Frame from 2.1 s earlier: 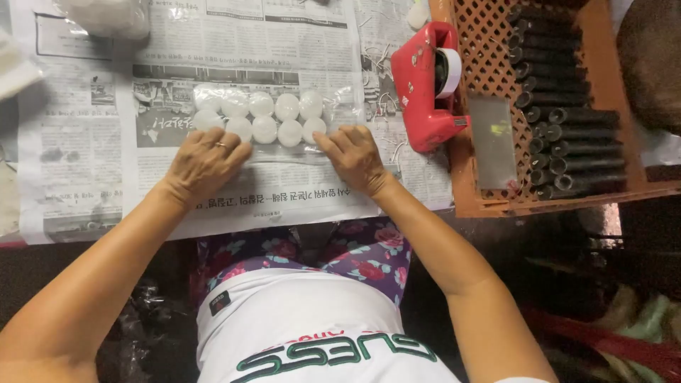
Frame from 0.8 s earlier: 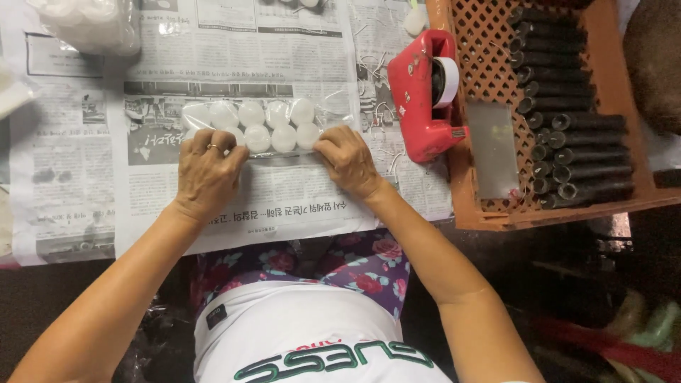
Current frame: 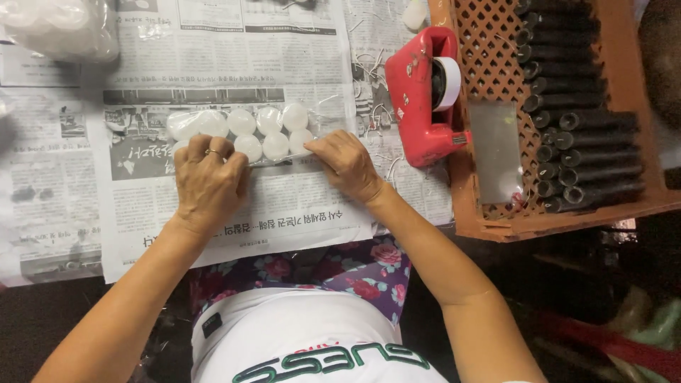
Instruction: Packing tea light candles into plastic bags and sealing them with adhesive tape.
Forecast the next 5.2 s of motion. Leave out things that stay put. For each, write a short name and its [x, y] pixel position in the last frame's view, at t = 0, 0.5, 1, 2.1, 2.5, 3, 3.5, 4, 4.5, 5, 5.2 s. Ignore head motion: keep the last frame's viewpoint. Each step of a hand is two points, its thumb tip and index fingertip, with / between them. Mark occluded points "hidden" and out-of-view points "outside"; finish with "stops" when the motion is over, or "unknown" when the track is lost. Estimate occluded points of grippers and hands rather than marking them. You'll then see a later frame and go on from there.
left hand: [243, 164]/[238, 171] [305, 146]/[305, 139] [312, 148]/[308, 141] [311, 145]/[310, 137] [307, 139]/[304, 138] [300, 161]/[305, 134] [301, 141]/[302, 132] [301, 156]/[304, 141] [250, 167]/[252, 159] [263, 155]/[263, 156] [264, 156]/[261, 159]
right hand: [312, 151]/[305, 146] [315, 149]/[308, 145] [485, 123]/[487, 123] [389, 174]/[387, 169] [313, 152]/[312, 153] [307, 142]/[310, 133] [332, 129]/[335, 124] [464, 128]/[462, 136] [461, 158]/[459, 160] [384, 184]/[386, 178] [294, 179]/[293, 175]

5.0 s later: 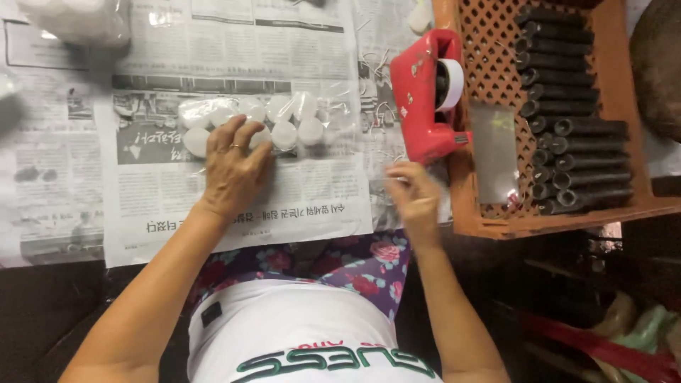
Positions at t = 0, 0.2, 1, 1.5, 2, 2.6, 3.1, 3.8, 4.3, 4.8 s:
left hand: [266, 148]/[266, 149] [266, 148]/[264, 151] [255, 144]/[250, 152] [252, 146]/[259, 136] [252, 165]/[253, 154] [214, 168]/[216, 160] [216, 163]/[213, 166] [220, 169]/[208, 158] [205, 159]/[199, 166] [206, 154]/[196, 166]
right hand: [383, 180]/[386, 175] [296, 171]/[296, 166] [269, 136]/[275, 130] [307, 106]/[309, 103] [461, 122]/[463, 131] [454, 157]/[452, 156] [376, 176]/[377, 174] [227, 156]/[233, 158] [221, 149]/[226, 139] [207, 127]/[223, 126]

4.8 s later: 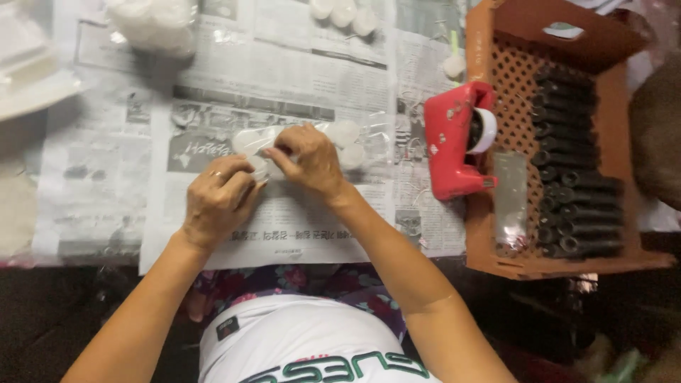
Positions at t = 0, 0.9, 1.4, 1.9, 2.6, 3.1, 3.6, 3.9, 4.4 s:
left hand: [261, 177]/[251, 187] [248, 205]/[233, 187] [246, 203]/[233, 185] [255, 197]/[250, 190] [241, 189]/[242, 189] [239, 188]/[235, 188] [260, 168]/[243, 163] [251, 156]/[241, 157] [374, 161]/[376, 159]
right hand: [264, 151]/[278, 151] [491, 170]/[493, 176] [482, 196]/[480, 201] [401, 219]/[404, 213] [261, 181]/[267, 181] [253, 175]/[258, 163] [255, 155]/[255, 141] [320, 157]/[320, 147] [395, 171]/[397, 170]

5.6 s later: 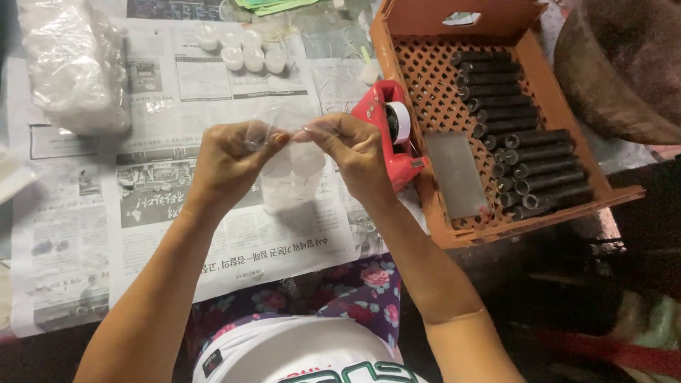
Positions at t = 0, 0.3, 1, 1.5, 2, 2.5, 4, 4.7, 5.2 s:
clear plastic bag of white tea light candles: [289, 168] [297, 182] [291, 193] [296, 196] [300, 205] [307, 206] [304, 202] [301, 199] [311, 191]
left hand: [285, 138]/[282, 146] [299, 154]/[284, 166] [282, 192]/[278, 137] [311, 162]/[299, 165] [310, 178]/[301, 172] [299, 204]/[296, 197] [300, 178]/[307, 175] [288, 174]/[299, 178] [299, 191]/[314, 175]
right hand: [302, 127]/[298, 125] [313, 143]/[311, 145] [307, 157]/[304, 155] [332, 191]/[329, 179] [304, 183]/[308, 175] [315, 180]/[321, 178] [317, 178]/[314, 170] [311, 194]/[309, 173] [326, 175]/[313, 177]

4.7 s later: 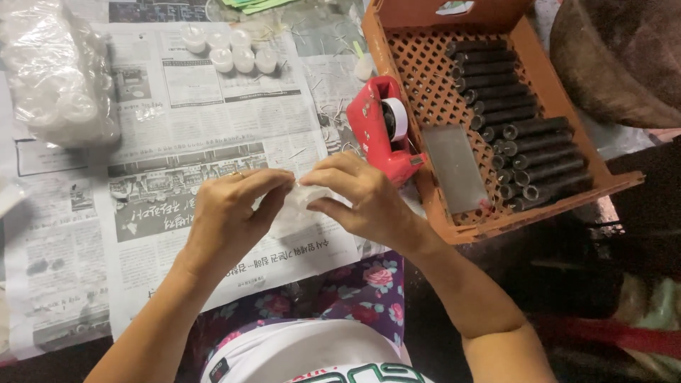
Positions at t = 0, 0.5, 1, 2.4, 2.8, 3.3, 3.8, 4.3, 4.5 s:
clear plastic bag of white tea light candles: [295, 209] [305, 199] [306, 194] [285, 179] [302, 168] [291, 163] [284, 168] [287, 176] [290, 175]
left hand: [280, 182]/[292, 186] [293, 198]/[307, 183] [299, 191]/[303, 176] [284, 180]/[282, 168] [309, 178]/[306, 168] [299, 172]/[292, 162] [291, 172]/[284, 158] [274, 187]/[268, 169] [277, 186]/[270, 170]
right hand: [305, 203]/[302, 182] [320, 182]/[306, 186] [318, 180]/[307, 178] [395, 191]/[393, 193] [298, 137]/[320, 150] [298, 147]/[307, 150] [286, 161]/[279, 138] [364, 135]/[364, 123] [429, 134]/[433, 148]

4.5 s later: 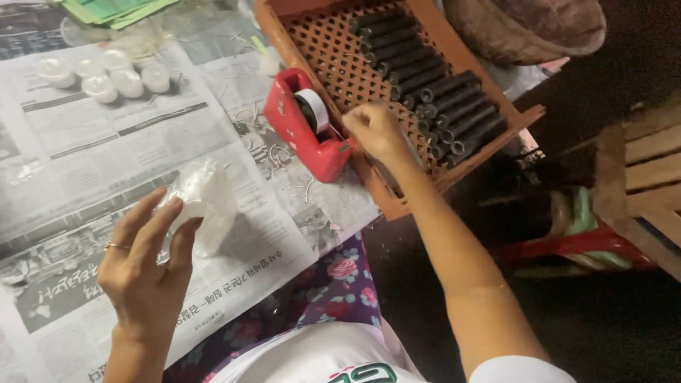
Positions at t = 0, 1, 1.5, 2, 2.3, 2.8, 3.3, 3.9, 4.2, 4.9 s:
clear plastic bag of white tea light candles: [202, 204] [199, 206] [217, 202] [221, 184] [197, 198] [184, 191] [189, 193] [198, 190] [221, 176] [217, 179]
strip of clear adhesive tape: hidden hidden hidden hidden hidden [334, 131] [341, 141] [338, 173] [244, 153] hidden
left hand: [191, 220]/[175, 206] [199, 211]/[183, 202] [237, 212]/[225, 198] [236, 210]/[222, 198] [207, 210]/[187, 199] [180, 192]/[160, 189] [183, 198]/[162, 192] [204, 193]/[179, 183] [234, 199]/[225, 189] [234, 196]/[208, 185]
right hand: [344, 119]/[352, 132] [328, 188]/[327, 191] [199, 178]/[230, 178] [229, 182]/[251, 179] [216, 180]/[223, 177] [338, 128]/[344, 134] [359, 154]/[359, 158] [336, 183]/[336, 187] [250, 161]/[270, 175] [206, 176]/[241, 186]

